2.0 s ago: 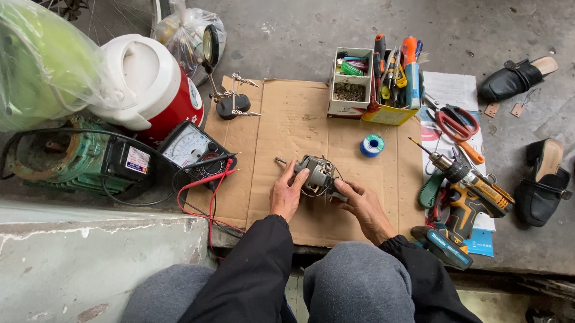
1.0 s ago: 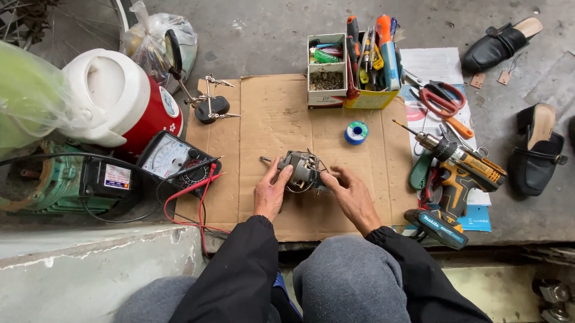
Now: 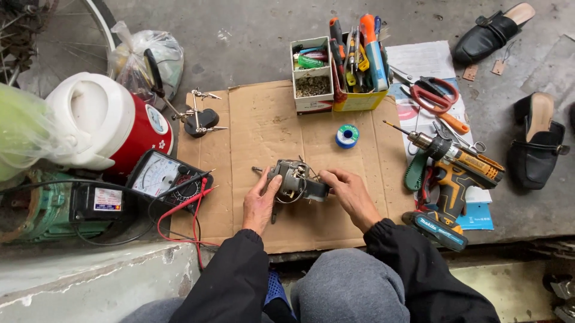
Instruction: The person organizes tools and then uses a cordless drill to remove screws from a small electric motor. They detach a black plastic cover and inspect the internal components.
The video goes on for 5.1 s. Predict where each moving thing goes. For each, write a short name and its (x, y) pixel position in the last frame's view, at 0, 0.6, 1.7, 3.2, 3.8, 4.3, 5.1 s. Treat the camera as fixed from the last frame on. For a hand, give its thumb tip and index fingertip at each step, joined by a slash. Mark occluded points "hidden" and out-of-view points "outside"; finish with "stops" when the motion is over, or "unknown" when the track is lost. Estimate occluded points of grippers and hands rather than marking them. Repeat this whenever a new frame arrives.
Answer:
small gray electric motor: (293, 180) (292, 179) (293, 179) (277, 189) (284, 196) (289, 209) (293, 215)
left hand: (283, 176)/(271, 167) (280, 176)/(268, 167) (282, 175)/(270, 166) (261, 193)/(268, 184) (254, 215)/(277, 198) (262, 224)/(285, 201) (266, 227)/(290, 206)
right hand: (322, 173)/(320, 172) (315, 174)/(316, 176) (312, 190)/(320, 180) (293, 174)/(286, 163) (341, 231)/(339, 214) (315, 237)/(320, 229) (323, 213)/(326, 207)

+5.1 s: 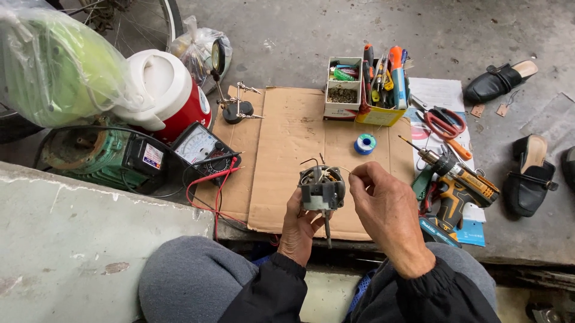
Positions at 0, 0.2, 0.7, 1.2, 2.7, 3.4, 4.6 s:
small gray electric motor: (322, 188) (321, 188) (315, 184) (309, 189) (312, 176) (308, 179) (308, 179)
left hand: (296, 196)/(315, 187) (298, 194)/(313, 185) (297, 190)/(298, 176) (295, 197)/(284, 180) (311, 172)/(292, 162) (278, 177)/(272, 169) (282, 184)/(282, 185)
right hand: (354, 182)/(355, 179) (347, 184)/(352, 164) (343, 194)/(358, 164) (361, 201)/(355, 183) (346, 178)/(341, 174) (360, 178)/(361, 173) (482, 211)/(475, 203)

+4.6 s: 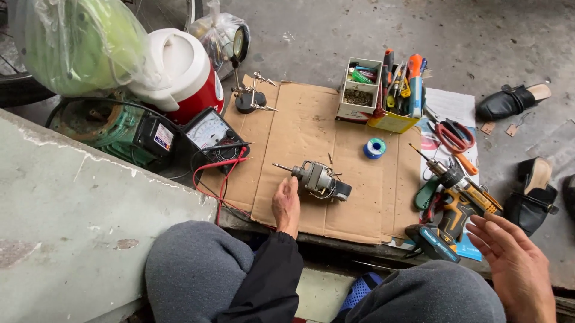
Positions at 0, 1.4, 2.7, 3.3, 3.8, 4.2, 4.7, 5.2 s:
yellow and black cordless drill: (464, 195) (488, 202) (423, 224) (424, 222) (427, 225) (411, 228) (419, 220) (413, 203)
left hand: (294, 180)/(292, 182) (323, 184)/(293, 163) (325, 184)/(299, 166) (326, 184)/(300, 166) (325, 182)/(300, 165) (326, 182)/(299, 165) (325, 180)/(299, 163) (332, 178)/(300, 164)
right hand: (496, 227)/(489, 219) (462, 218)/(469, 224) (409, 240)/(411, 232) (409, 237)/(409, 230) (410, 242)/(411, 237) (396, 241)/(396, 234) (405, 230)/(404, 219) (398, 206)/(400, 210)

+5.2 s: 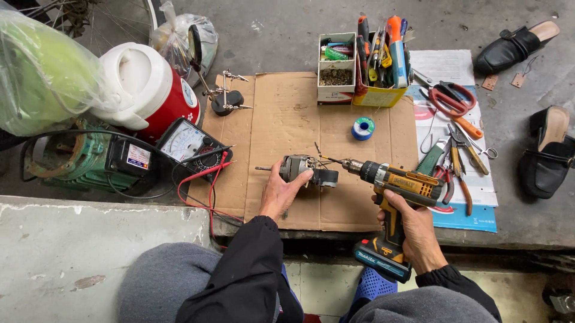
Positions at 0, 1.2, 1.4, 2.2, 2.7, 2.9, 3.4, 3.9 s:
yellow and black cordless drill: (401, 186) (418, 200) (415, 202) (410, 199) (411, 199) (409, 199) (408, 192) (408, 191)
right hand: (385, 190)/(390, 194) (403, 220)/(401, 212) (400, 220)/(399, 213) (395, 218)/(393, 212) (397, 215)/(394, 212) (396, 216)/(395, 212) (397, 209)/(395, 210) (396, 208)/(395, 211)

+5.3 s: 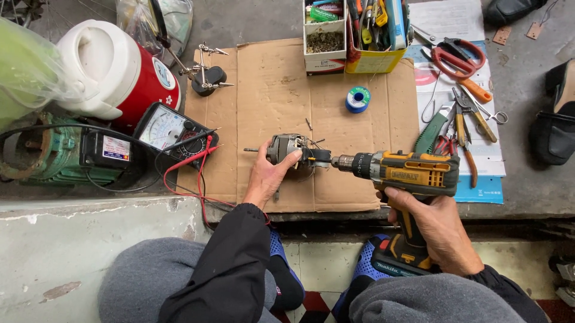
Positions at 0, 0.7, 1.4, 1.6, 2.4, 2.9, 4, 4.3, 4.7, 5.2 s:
right hand: (391, 194)/(390, 190) (392, 193)/(389, 187) (394, 192)/(391, 187) (394, 189)/(390, 187) (388, 195)/(380, 187) (387, 193)/(377, 190) (387, 186)/(376, 181) stops

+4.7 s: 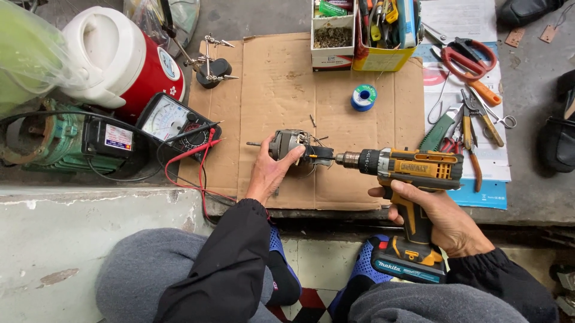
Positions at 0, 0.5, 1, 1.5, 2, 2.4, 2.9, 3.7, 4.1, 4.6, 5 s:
left hand: (301, 151)/(276, 135) (299, 151)/(276, 135) (299, 152)/(276, 135) (299, 152)/(276, 135) (302, 164)/(275, 136) (299, 154)/(274, 135) stops
right hand: (398, 186)/(384, 178) (397, 186)/(381, 179) (397, 188)/(384, 180) (394, 192)/(381, 186) (392, 197)/(380, 190) (392, 197)/(379, 192) (392, 191)/(383, 189) (392, 191)/(382, 188) (391, 191)/(385, 190) stops

